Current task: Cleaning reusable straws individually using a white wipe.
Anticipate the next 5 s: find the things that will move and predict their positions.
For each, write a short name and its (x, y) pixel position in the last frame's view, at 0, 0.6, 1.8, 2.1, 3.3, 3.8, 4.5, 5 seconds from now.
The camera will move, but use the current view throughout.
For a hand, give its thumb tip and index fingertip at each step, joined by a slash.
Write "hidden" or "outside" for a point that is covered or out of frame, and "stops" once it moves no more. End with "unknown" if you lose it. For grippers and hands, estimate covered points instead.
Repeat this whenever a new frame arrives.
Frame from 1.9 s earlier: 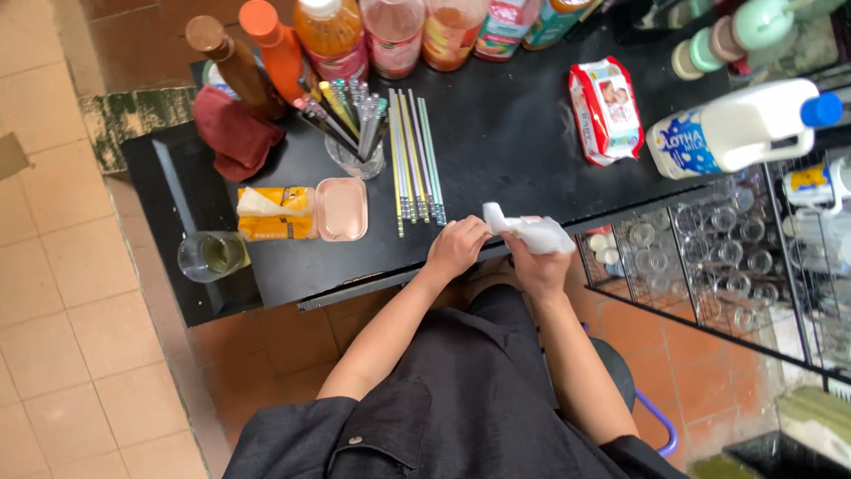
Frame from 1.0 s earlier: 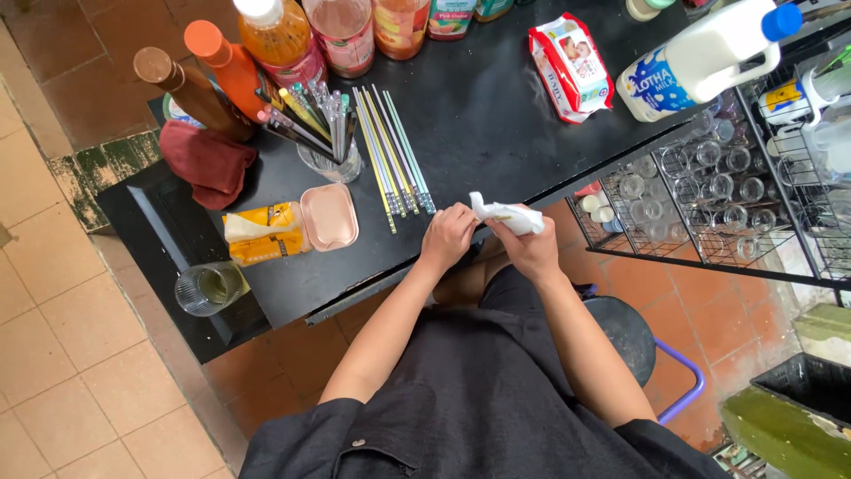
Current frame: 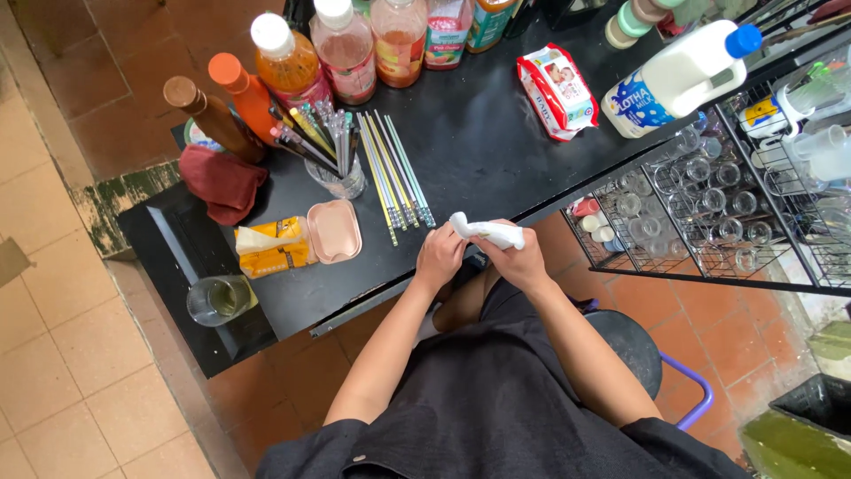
white wet wipe: (489, 232) (503, 231) (520, 245) (489, 225) (514, 232) (567, 184) (553, 146) (532, 188)
yellow straw: hidden hidden (475, 236) (477, 222) (487, 230) (500, 187) (501, 169) (513, 189)
left hand: (468, 239)/(468, 234) (468, 240)/(467, 237) (467, 241)/(469, 235) (467, 237)/(464, 235) (485, 238)/(468, 236) (494, 195)/(483, 194) (492, 180)/(494, 169) (489, 186)/(491, 183)
right hand: (475, 238)/(475, 228) (485, 235)/(487, 226) (486, 234)/(493, 223) (476, 231)/(478, 223) (496, 231)/(496, 217) (533, 184)/(533, 170) (531, 167)/(526, 155) (519, 195)/(505, 181)

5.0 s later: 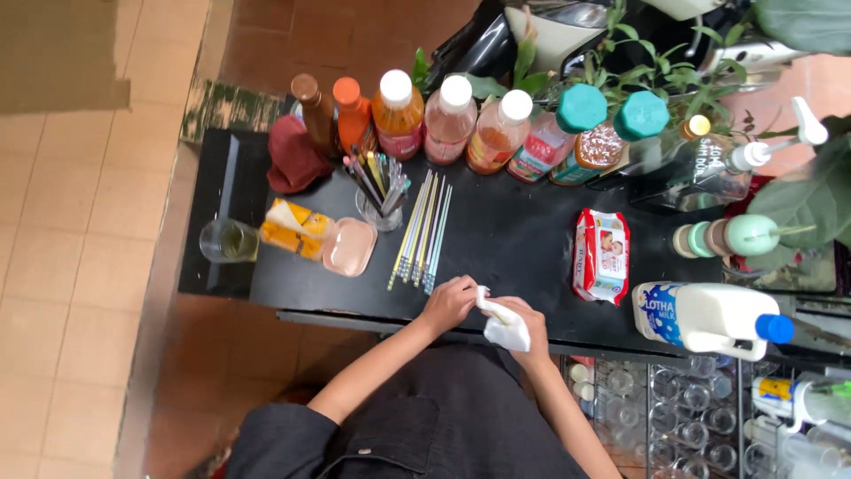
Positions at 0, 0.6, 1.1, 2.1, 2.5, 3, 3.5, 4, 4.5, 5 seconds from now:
white wet wipe: (504, 325) (497, 308) (532, 288) (522, 280) (518, 293) (578, 278) (561, 288) (537, 280) (505, 278) (486, 287)
yellow straw: (492, 313) (490, 297) (532, 286) (499, 275) (501, 275) (479, 225) (460, 210) (451, 228) stops
light blue straw: (440, 239) (440, 239) (440, 239) (440, 239) (440, 239) (440, 239) (441, 213) (447, 227) stops
black straw: hidden hidden hidden hidden hidden hidden hidden hidden (373, 168) (325, 212)
left hand: (478, 296)/(481, 294) (478, 296)/(484, 288) (495, 277)/(495, 273) (478, 276)/(479, 270) (482, 278)/(485, 274) (463, 276)/(463, 248) (449, 247)/(414, 213) (417, 237)/(402, 224) (373, 160)/(360, 158) (263, 228)/(265, 223)
right hand: (491, 323)/(486, 305) (490, 306)/(484, 295) (527, 294)/(515, 280) (498, 278)/(501, 266) (505, 289)/(504, 280) (565, 278)/(566, 270) (551, 293)/(546, 285) (523, 290)/(521, 282) (491, 287)/(491, 282) (473, 296)/(472, 291)

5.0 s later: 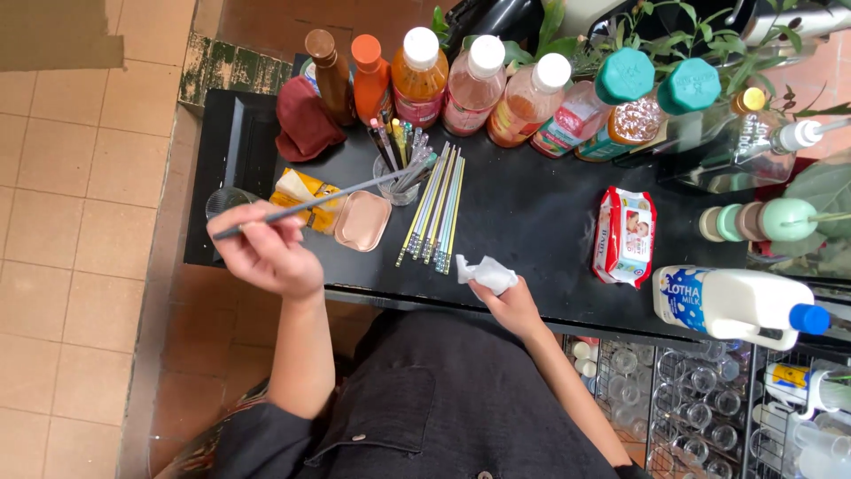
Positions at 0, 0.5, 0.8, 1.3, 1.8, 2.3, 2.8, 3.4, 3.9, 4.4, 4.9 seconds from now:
white wet wipe: (488, 274) (516, 263) (573, 258) (518, 278) (546, 282) (538, 297) (510, 300) (530, 297) (537, 306) (578, 323) (566, 300)
black straw: (319, 201) (504, 263) (520, 262) (507, 276) (519, 276) (513, 276) (498, 300) (520, 289) (528, 295) (529, 274) (524, 273)
left hand: (252, 218)/(255, 212) (447, 259)/(453, 255) (490, 275)/(496, 265) (497, 280)/(499, 272) (504, 275)/(506, 269) (500, 273)/(498, 269) (500, 273)/(497, 270) (499, 274)/(508, 268) (505, 276)/(509, 271) (517, 276)/(514, 270) (517, 271)/(513, 264)
right hand: (474, 283)/(474, 278) (501, 268)/(495, 254) (551, 253)/(547, 245) (515, 281)/(514, 270) (520, 278)/(527, 268) (525, 290)/(526, 270) (508, 295)/(501, 279) (515, 294)/(513, 280) (525, 301)/(524, 282) (553, 308)/(558, 290) (550, 297)/(546, 277)

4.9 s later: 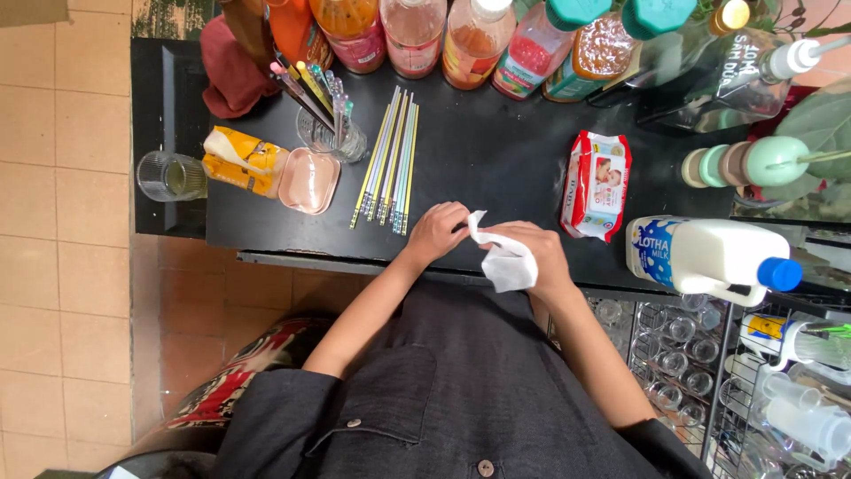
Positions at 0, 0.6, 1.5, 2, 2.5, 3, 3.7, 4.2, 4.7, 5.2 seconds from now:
white wet wipe: (505, 261) (492, 255) (477, 249) (485, 257) (495, 259) (479, 244) (481, 260) (508, 279) (475, 241) (518, 256)
black straw: (471, 230) (488, 242) (466, 235) (471, 239) (470, 229) (466, 234) (474, 247) (471, 224) (475, 241) (478, 227)
right hand: (489, 258)/(484, 236) (483, 256)/(477, 233) (465, 241)/(463, 227) (468, 245)/(467, 231) (468, 246)/(469, 234) (472, 237)/(469, 220) (473, 248)/(470, 233) (487, 263)/(492, 246) (471, 237)/(468, 223) (494, 241)/(496, 231)

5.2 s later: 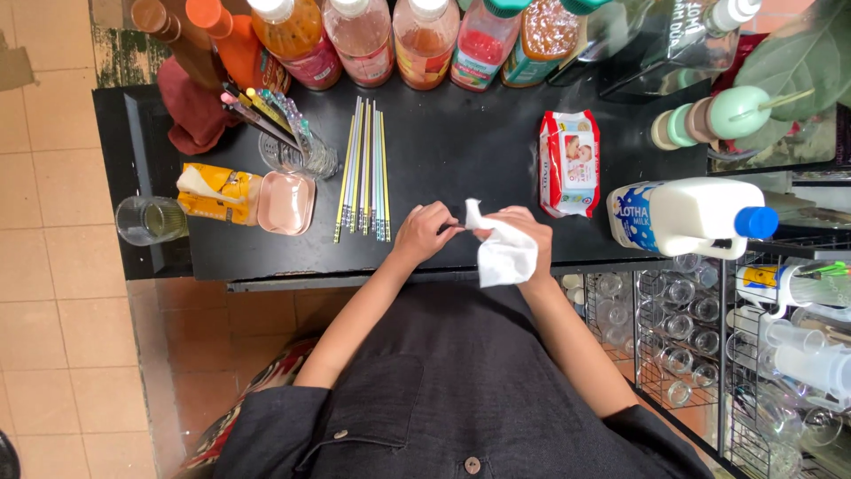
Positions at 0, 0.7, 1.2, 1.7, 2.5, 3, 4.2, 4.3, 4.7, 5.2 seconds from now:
white wet wipe: (504, 250) (497, 266) (465, 247) (496, 247) (495, 262) (483, 258) (499, 260) (474, 228) (488, 261) (465, 252)
black straw: (463, 228) (456, 235) (458, 231) (472, 228) (455, 220) (471, 233) (457, 223) (458, 226) (461, 243) (464, 257)
right hand: (478, 240)/(479, 229) (471, 249)/(474, 235) (456, 243)/(454, 226) (468, 238)/(472, 225) (470, 252)/(471, 238) (462, 246)/(464, 231) (467, 247)/(470, 233) (461, 235)/(459, 223) (469, 259)/(460, 237) (454, 246)/(447, 230)

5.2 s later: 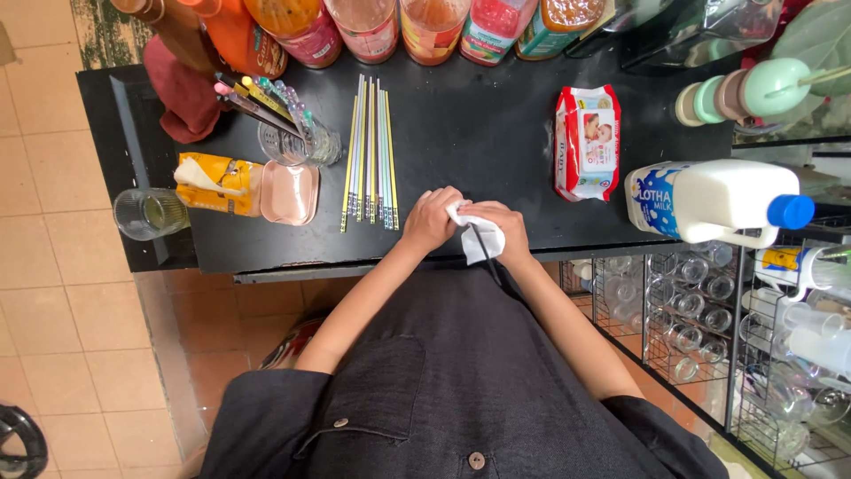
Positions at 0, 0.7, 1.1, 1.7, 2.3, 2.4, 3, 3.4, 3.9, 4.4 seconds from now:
white wet wipe: (480, 236) (499, 251) (491, 237) (475, 206) (495, 226) (481, 224) (602, 212) (544, 189) (501, 209) (481, 212)
black straw: (479, 241) (481, 229) (484, 227) (461, 193) (479, 202) (475, 207) (490, 153) (417, 166) (398, 142) (381, 165)
left hand: (464, 210)/(462, 206) (464, 208)/(463, 204) (463, 210)/(463, 203) (464, 208)/(465, 193) (462, 205)/(462, 201) (461, 207)/(461, 204) (465, 200)/(461, 199) (430, 216)/(424, 229) (409, 188)/(370, 158) (353, 152)/(321, 142)
right hand: (468, 230)/(460, 214) (480, 243)/(476, 225) (478, 229)/(473, 215) (474, 207)/(469, 196) (476, 217)/(478, 204) (470, 217)/(468, 202) (559, 191)/(564, 181) (525, 201)/(526, 186) (484, 225)/(484, 212) (464, 225)/(466, 213)

